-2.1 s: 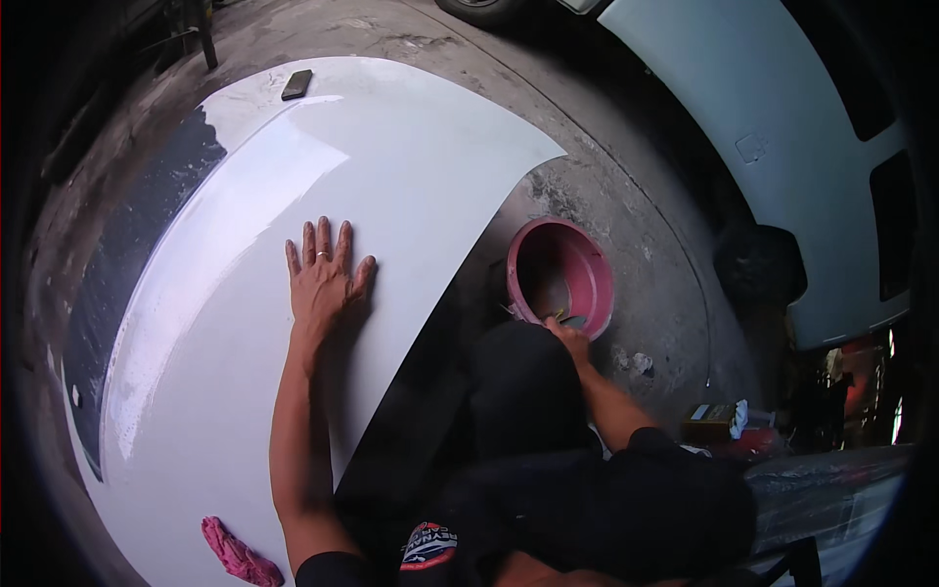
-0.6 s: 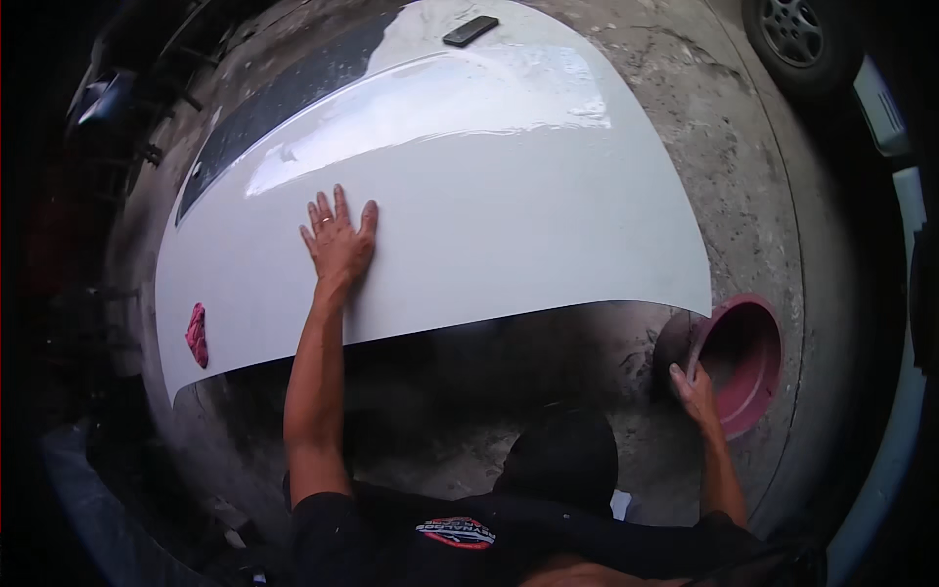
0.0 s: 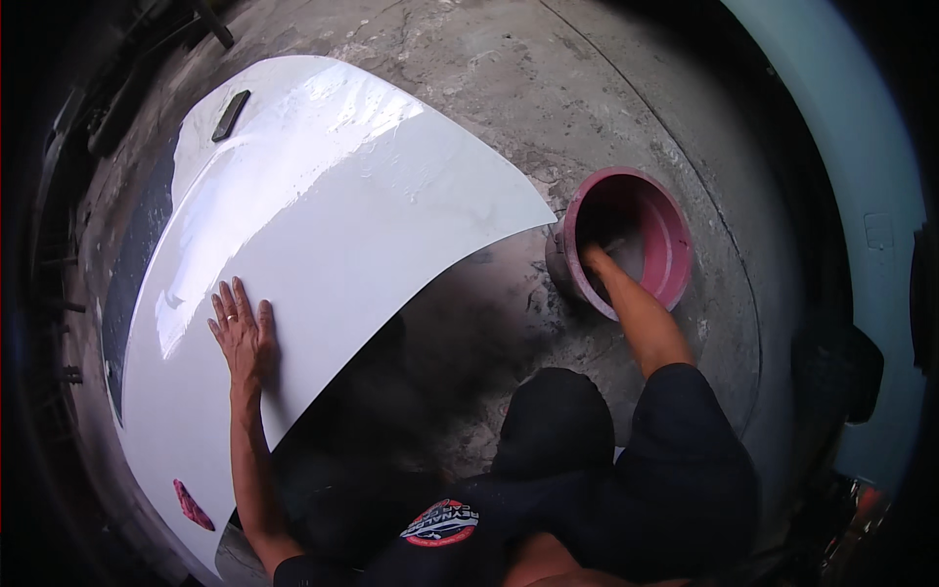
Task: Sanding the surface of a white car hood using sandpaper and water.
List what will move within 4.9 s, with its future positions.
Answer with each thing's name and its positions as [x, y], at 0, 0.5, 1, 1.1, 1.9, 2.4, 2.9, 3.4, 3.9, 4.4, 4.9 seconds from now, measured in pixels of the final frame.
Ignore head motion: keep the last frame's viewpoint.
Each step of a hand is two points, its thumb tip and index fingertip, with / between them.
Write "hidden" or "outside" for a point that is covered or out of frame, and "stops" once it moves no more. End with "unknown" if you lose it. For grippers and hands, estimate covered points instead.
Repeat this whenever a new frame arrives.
folded grey and yellow sandpaper: hidden [620, 177] [403, 282] [381, 295] [523, 258] [537, 253] [481, 282] [560, 217] [444, 273] [498, 203] [532, 205]
left hand: [263, 307]/[235, 281] [361, 362]/[346, 302] [342, 376]/[329, 310] [335, 374]/[320, 315] [350, 373]/[325, 294] [351, 372]/[323, 293] unknown
right hand: [573, 258]/[579, 253] [561, 190]/[565, 163] [382, 287]/[392, 249] [366, 306]/[365, 266] [483, 252]/[502, 219] [486, 253]/[506, 224] [443, 290]/[456, 253] [493, 220]/[519, 197] [417, 273]/[429, 233] [443, 220]/[461, 189] [477, 218]/[498, 188]

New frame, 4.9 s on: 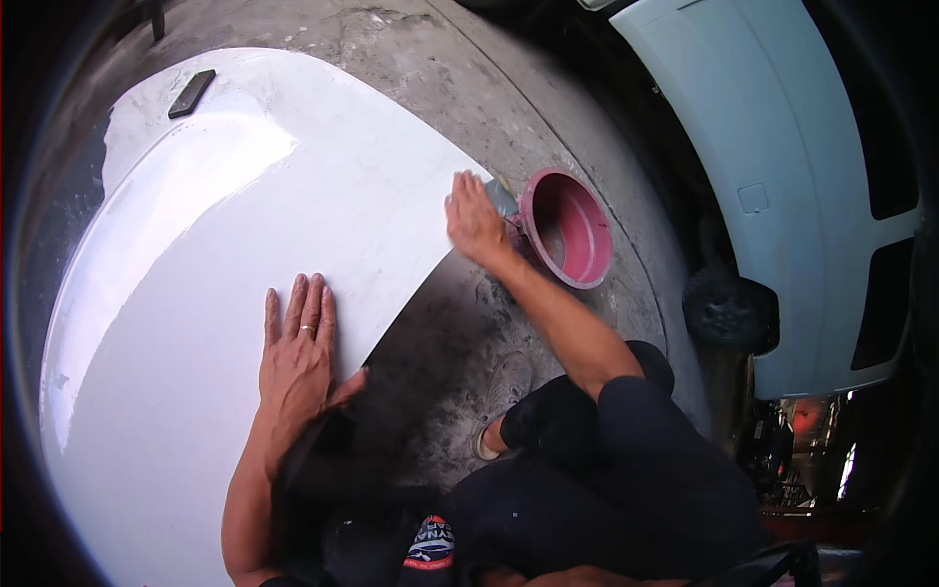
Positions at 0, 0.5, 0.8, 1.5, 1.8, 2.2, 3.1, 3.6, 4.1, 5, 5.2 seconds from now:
pink plastic bucket: [562, 229] [562, 229] [562, 229] [562, 229] [562, 229] [562, 229] [562, 229] [562, 229] [562, 229] [533, 178] [513, 136]
folded grey and yellow sandpaper: [496, 200] [469, 222] [403, 302] [449, 282] [503, 233] [438, 298] [370, 288] [408, 185] [433, 146] [541, 206] [521, 159]
left hand: [361, 372]/[321, 290] [361, 371]/[320, 288] [365, 373]/[322, 289] [220, 280]/[175, 244] unknown
right hand: [449, 212]/[461, 188] [435, 237]/[437, 204] [385, 319]/[370, 278] [430, 290]/[426, 252] [452, 273]/[452, 238] [416, 327]/[407, 284] [360, 278]/[351, 243] [359, 220]/[361, 187] [389, 183]/[386, 155] [526, 232]/[528, 223] [500, 174]/[503, 169]

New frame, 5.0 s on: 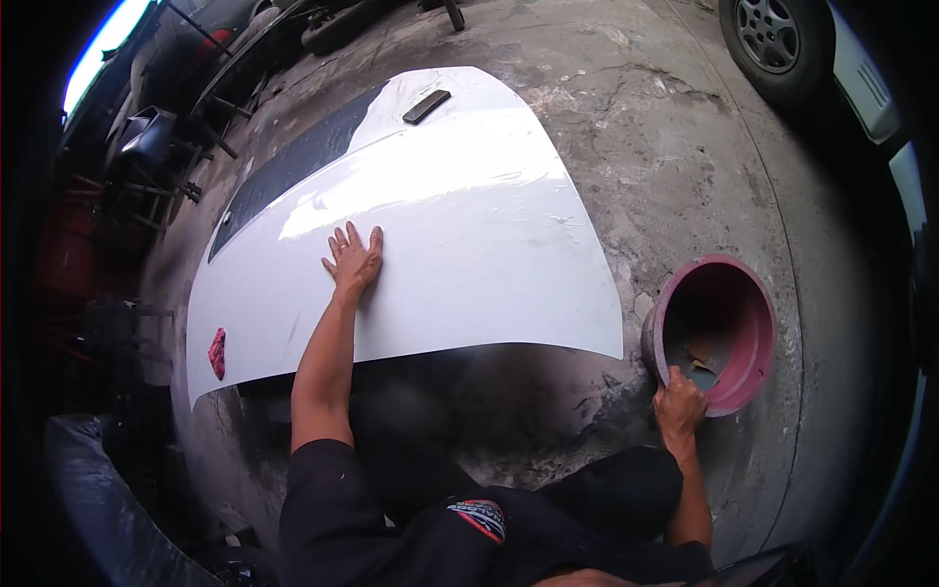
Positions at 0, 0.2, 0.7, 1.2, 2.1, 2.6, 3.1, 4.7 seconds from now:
pink plastic bucket: [712, 335] [720, 274] [713, 243] [721, 235] [696, 185] [694, 162] stops
folded grey and yellow sandpaper: [698, 370] [712, 305] hidden hidden hidden hidden hidden [527, 142]
crumpled pink cloth: [217, 354] [217, 354] [217, 354] [217, 354] [317, 222] [496, 178] [443, 255] [405, 291]
right hand: [666, 385]/[672, 377] [681, 309]/[688, 306] [657, 241]/[671, 245] [676, 232]/[693, 236] [660, 172]/[678, 177] [643, 164]/[658, 170] [661, 234]/[653, 227] [513, 180]/[499, 162]

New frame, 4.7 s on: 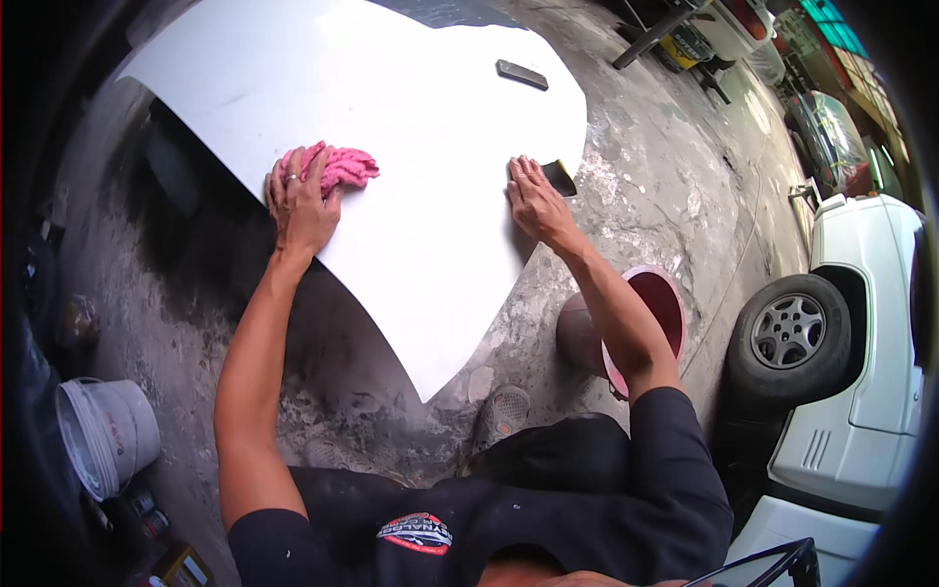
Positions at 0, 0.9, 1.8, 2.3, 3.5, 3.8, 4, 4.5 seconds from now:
folded grey and yellow sandpaper: [552, 179] [524, 293] [560, 226] [522, 310] [499, 316] [469, 346] [455, 360] [553, 216]
right hand: [508, 189]/[515, 166] [495, 294]/[491, 260] [499, 287]/[497, 251] [509, 321]/[494, 289] [486, 366]/[455, 351] [483, 395]/[449, 389] [487, 401]/[449, 397] [494, 269]/[489, 236]

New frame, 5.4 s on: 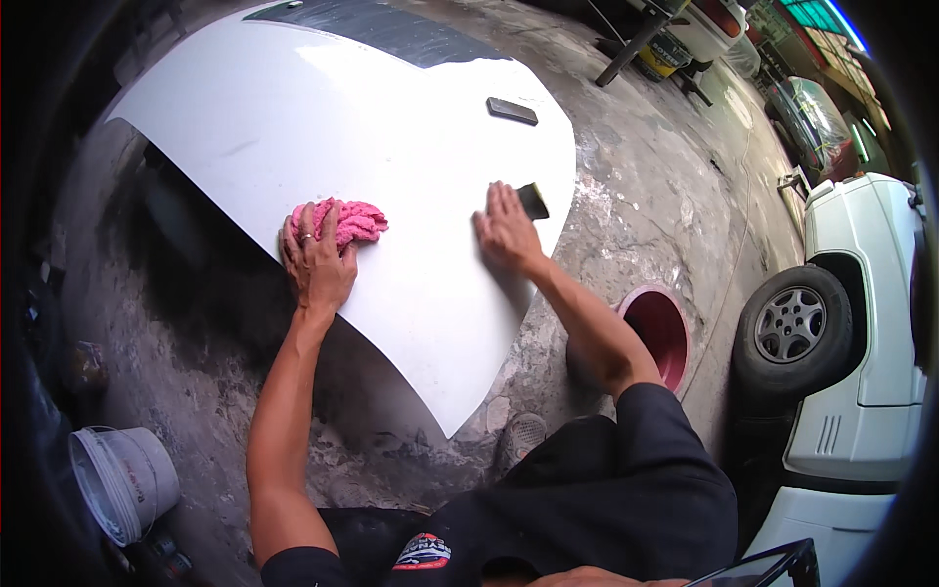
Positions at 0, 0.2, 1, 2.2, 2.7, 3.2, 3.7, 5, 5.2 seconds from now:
folded grey and yellow sandpaper: [527, 203] [463, 264] [455, 242] [534, 234] [488, 222] [472, 332] [554, 251] [425, 225] [428, 300]
left hand: [347, 247]/[336, 204] [349, 250]/[337, 206] [345, 250]/[337, 206] [351, 241]/[340, 200] [356, 238]/[342, 199] [352, 239]/[341, 198] [348, 242]/[338, 200] [436, 272]/[431, 216] [421, 324]/[420, 273]
right hand: [470, 233]/[485, 200] [439, 298]/[437, 249] [426, 285]/[420, 244] [487, 275]/[495, 235] [449, 273]/[448, 235] [465, 347]/[444, 306] [505, 298]/[507, 267] [617, 272]/[632, 248] [637, 268]/[646, 258]

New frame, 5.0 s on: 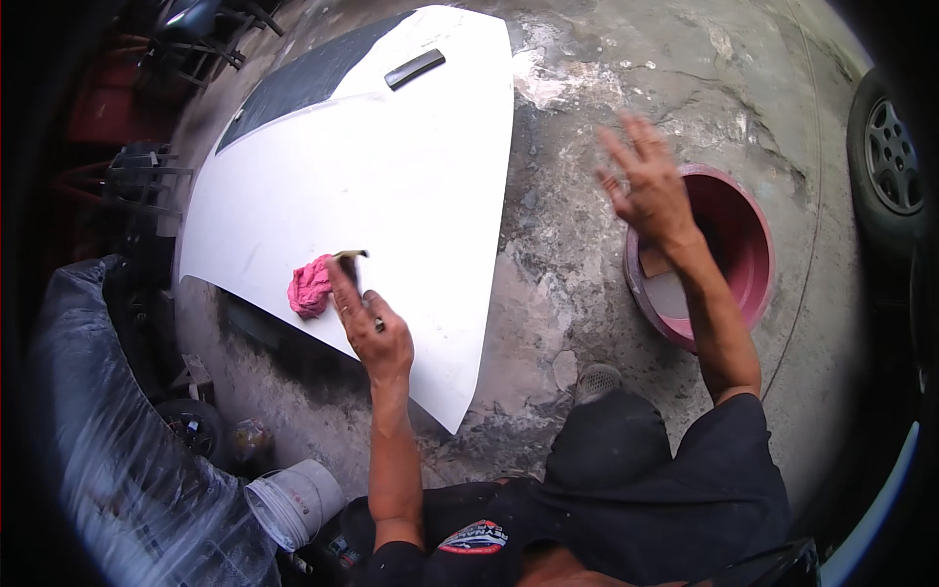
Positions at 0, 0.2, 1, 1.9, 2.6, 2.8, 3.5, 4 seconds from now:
folded grey and yellow sandpaper: [349, 267] [425, 301] [431, 326] [461, 323] [492, 224] [493, 185] [474, 297] [465, 301]
left hand: [383, 295]/[351, 257] [428, 323]/[405, 283] [463, 319]/[433, 275] [494, 326]/[472, 286] [520, 258]/[496, 217] [528, 229]/[500, 188] [519, 294]/[489, 255] [503, 276]/[471, 238]
right hand: [601, 182]/[604, 141] [657, 150]/[666, 131] [663, 154]/[664, 145] [661, 156]/[662, 154] stops

